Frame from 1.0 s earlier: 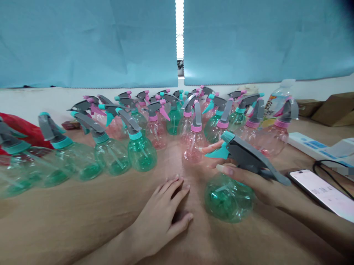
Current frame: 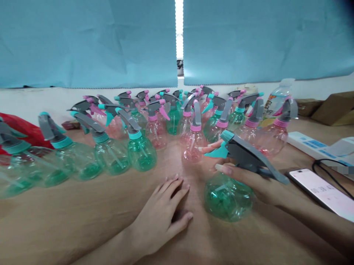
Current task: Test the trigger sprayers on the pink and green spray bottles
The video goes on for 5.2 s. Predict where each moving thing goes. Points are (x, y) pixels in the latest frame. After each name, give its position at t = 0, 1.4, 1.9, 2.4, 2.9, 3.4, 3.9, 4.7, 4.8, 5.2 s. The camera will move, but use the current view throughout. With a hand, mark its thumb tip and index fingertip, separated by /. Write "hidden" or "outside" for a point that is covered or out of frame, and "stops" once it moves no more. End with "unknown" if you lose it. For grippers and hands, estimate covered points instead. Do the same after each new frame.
right hand: (216, 168)/(209, 157) (218, 168)/(219, 173) (222, 166)/(227, 176) (220, 164)/(210, 157) (217, 168)/(208, 149) (218, 167)/(204, 151) (219, 167)/(205, 153) (227, 168)/(235, 177) (226, 169)/(237, 180) (221, 170)/(208, 161)

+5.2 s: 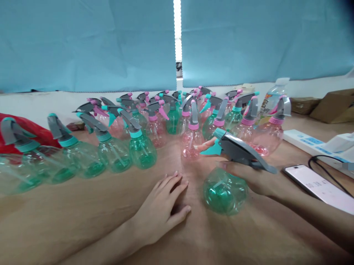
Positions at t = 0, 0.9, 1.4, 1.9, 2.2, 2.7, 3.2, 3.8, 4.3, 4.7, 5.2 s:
green spray bottle: (227, 180) (225, 176) (214, 170) (172, 153) (168, 145) (167, 140) stops
pink spray bottle: (192, 137) (192, 137) (192, 137) (192, 137) (192, 137) (192, 137) (192, 137) (192, 137) (206, 161) (214, 177) (212, 176)
left hand: (188, 209)/(188, 184) (188, 207)/(188, 184) (185, 209)/(185, 187) (162, 209)/(169, 199) (163, 211)/(171, 202) (164, 211)/(172, 201) (164, 209)/(173, 200) (163, 205)/(172, 198) (197, 196)/(189, 167) (223, 209)/(205, 164) (222, 207)/(203, 166)
right hand: (215, 163)/(202, 155) (220, 176)/(218, 154) (223, 183)/(221, 159) (172, 161)/(179, 145) (167, 151)/(174, 142) (167, 147)/(173, 133) (198, 144)/(206, 136) (183, 139)/(196, 135) (202, 168)/(209, 156) (219, 194)/(215, 176) (216, 200)/(209, 171)

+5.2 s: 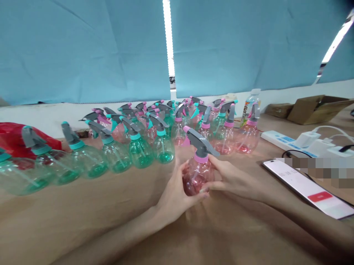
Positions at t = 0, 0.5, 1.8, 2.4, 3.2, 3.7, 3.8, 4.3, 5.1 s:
pink spray bottle: (199, 169) (198, 168) (197, 164) (234, 167) (218, 162) (214, 160) (212, 159) (205, 150) (206, 153)
right hand: (202, 187)/(197, 165) (200, 188)/(195, 156) (206, 177)/(201, 154) (219, 148)/(211, 136) (212, 152)/(210, 149) (210, 150)/(209, 149) (208, 148)/(208, 148) (197, 144)/(199, 146) (201, 144)/(204, 151)

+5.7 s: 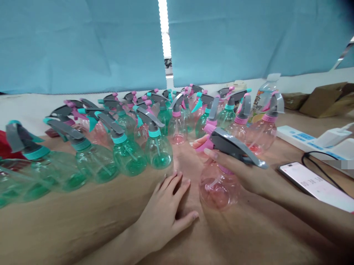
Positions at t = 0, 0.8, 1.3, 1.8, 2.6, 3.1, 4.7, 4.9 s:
pink spray bottle: (221, 175) (225, 178) (225, 178) (224, 178) (224, 178) (224, 179) (224, 182) (224, 182)
right hand: (207, 152)/(205, 158) (213, 153)/(211, 150) (212, 162)/(210, 154) unknown

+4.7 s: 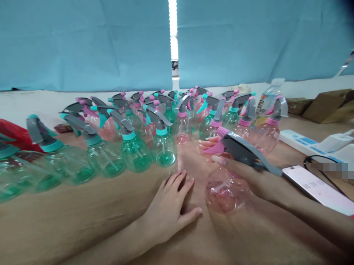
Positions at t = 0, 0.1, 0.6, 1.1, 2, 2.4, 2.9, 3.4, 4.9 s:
pink spray bottle: (228, 180) (229, 180) (229, 179) (229, 179) (230, 179) (228, 178) (229, 179) (227, 180) (223, 174)
right hand: (219, 161)/(216, 147) (218, 161)/(216, 144) (218, 162)/(214, 162) (217, 162)/(210, 158) (217, 157)/(215, 156) (217, 161)/(215, 159) (213, 164)/(211, 158) (219, 166)/(212, 153) (224, 166)/(230, 158)

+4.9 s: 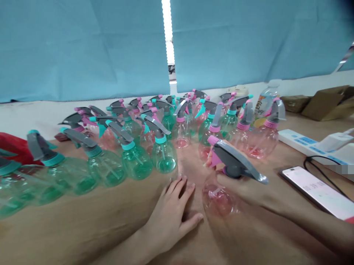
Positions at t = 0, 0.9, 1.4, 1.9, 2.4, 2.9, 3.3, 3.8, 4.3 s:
pink spray bottle: (222, 184) (226, 188) (198, 154) (190, 147) (194, 146) (189, 144) stops
pink spray bottle: (211, 135) (211, 135) (211, 135) (211, 135) (211, 135) (211, 135) (211, 135) (217, 139) (232, 171)
left hand: (201, 216)/(195, 187) (203, 216)/(195, 187) (197, 216)/(193, 191) (197, 216)/(193, 190) (196, 215)/(192, 190) (195, 215)/(193, 190) (195, 213)/(192, 189) (195, 210)/(192, 188) (202, 212)/(197, 185)
right hand: (223, 176)/(229, 169) (217, 193)/(226, 180) (191, 161)/(198, 146) (184, 152)/(192, 140) (187, 150)/(195, 139) (183, 151)/(193, 132) (221, 146)/(226, 144) (211, 136)/(222, 132) (232, 170)/(228, 156)

